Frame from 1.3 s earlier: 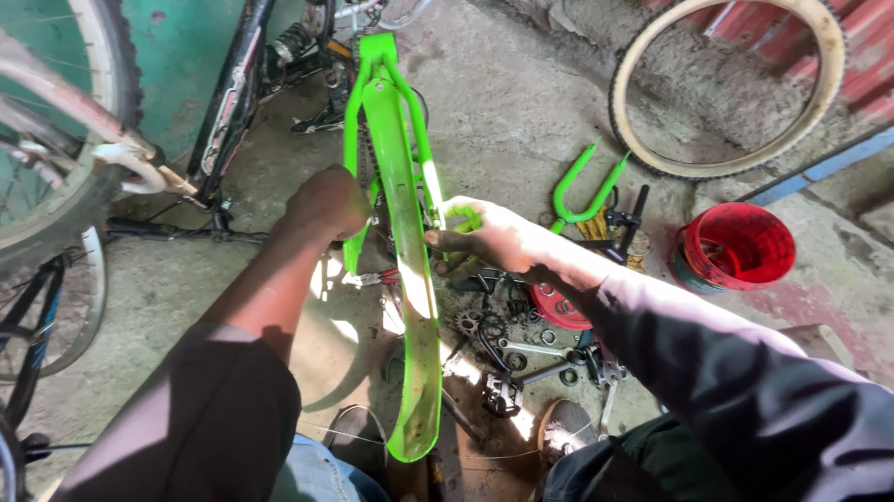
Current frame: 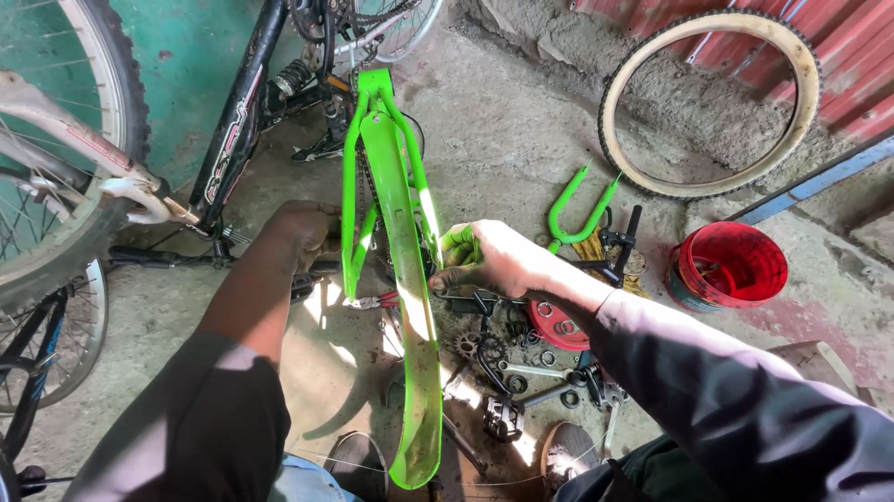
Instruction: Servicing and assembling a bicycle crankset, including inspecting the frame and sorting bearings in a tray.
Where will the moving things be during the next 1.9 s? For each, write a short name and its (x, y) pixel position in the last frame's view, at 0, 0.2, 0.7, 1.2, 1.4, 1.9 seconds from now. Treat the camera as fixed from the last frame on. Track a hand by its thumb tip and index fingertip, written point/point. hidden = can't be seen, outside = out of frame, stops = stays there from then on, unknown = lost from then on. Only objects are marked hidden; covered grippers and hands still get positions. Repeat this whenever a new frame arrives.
left hand: (333, 227)/(348, 213) (340, 225)/(348, 219) (341, 226)/(351, 218) (348, 217)/(363, 219) (332, 193)/(339, 209) (362, 211)/(334, 194)

